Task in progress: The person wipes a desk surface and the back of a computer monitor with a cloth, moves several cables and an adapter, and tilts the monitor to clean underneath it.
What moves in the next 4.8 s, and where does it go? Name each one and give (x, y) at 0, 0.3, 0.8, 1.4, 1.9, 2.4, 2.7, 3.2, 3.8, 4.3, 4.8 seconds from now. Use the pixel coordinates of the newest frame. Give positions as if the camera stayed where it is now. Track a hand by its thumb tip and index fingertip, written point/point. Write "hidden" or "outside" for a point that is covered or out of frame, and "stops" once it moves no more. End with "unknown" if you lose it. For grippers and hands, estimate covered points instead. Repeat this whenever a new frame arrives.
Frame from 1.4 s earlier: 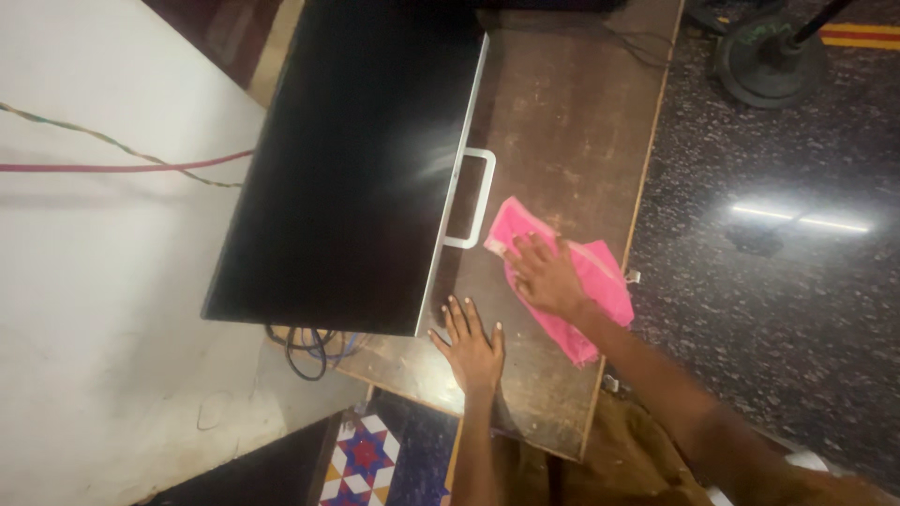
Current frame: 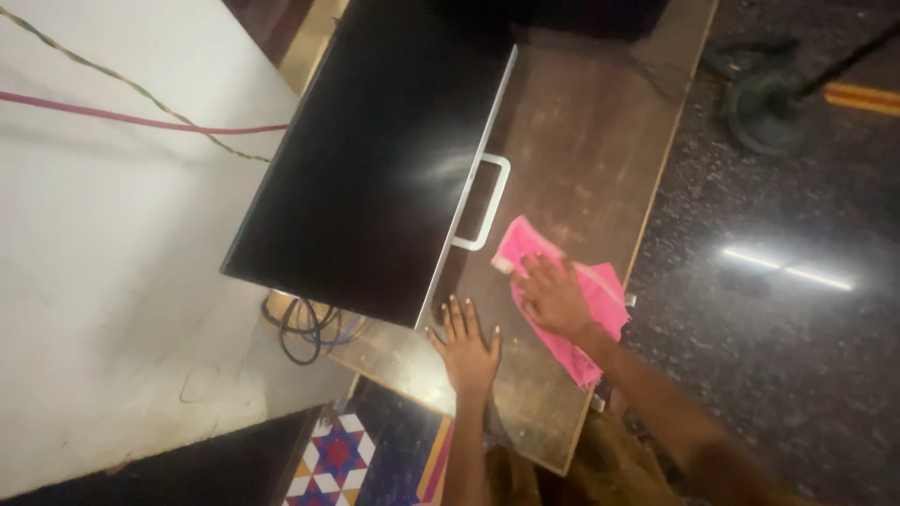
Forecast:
pink cleaning cloth: (565, 298) (568, 264) (575, 208) (591, 196) (506, 216) (516, 203) (518, 209) (551, 233) (602, 201) (554, 143) (523, 107)
left hand: (496, 328)/(465, 298) (497, 321)/(466, 291) (490, 320)/(462, 292) (488, 318)/(461, 289) (491, 324)/(462, 295) (492, 321)/(462, 293) (492, 320)/(462, 292) (493, 325)/(465, 294) (561, 238)/(530, 216) (539, 204)/(507, 187) (515, 215)/(487, 198)
right hand: (522, 296)/(513, 267) (520, 273)/(506, 248) (526, 209)/(515, 184) (551, 182)/(546, 165) (454, 225)/(444, 208) (464, 198)/(454, 177) (470, 196)/(468, 178) (507, 231)/(497, 206) (563, 209)/(549, 186) (511, 158)/(493, 138) (475, 114)/(467, 91)

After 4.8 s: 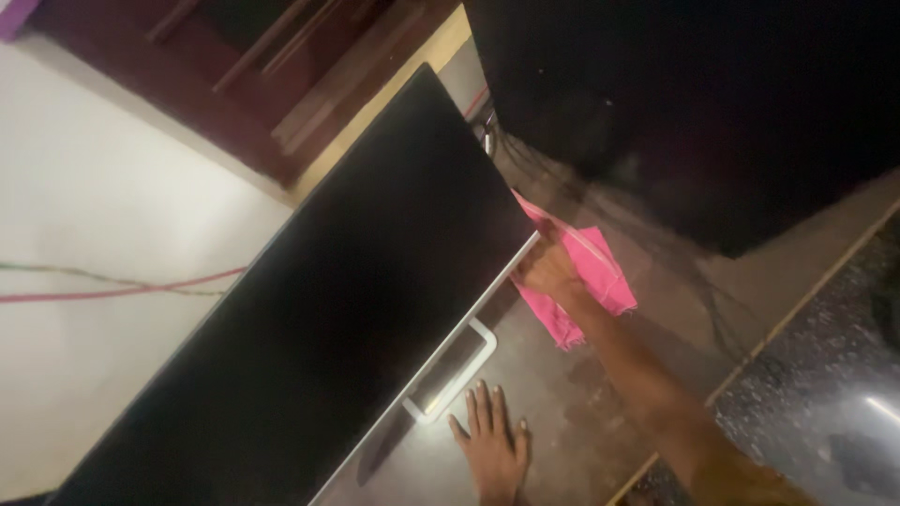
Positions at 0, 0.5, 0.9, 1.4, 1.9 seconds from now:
pink cleaning cloth: (568, 271) (560, 211) (568, 199) (602, 265) (628, 317)
left hand: (523, 424)/(494, 390) (522, 428)/(495, 394) (525, 433)/(500, 394) (516, 435)/(488, 399) (518, 484)/(480, 460)
right hand: (509, 267)/(506, 233) (526, 192)/(519, 165) (523, 174)/(522, 151) (560, 227)/(572, 200) (581, 285)/(592, 254)

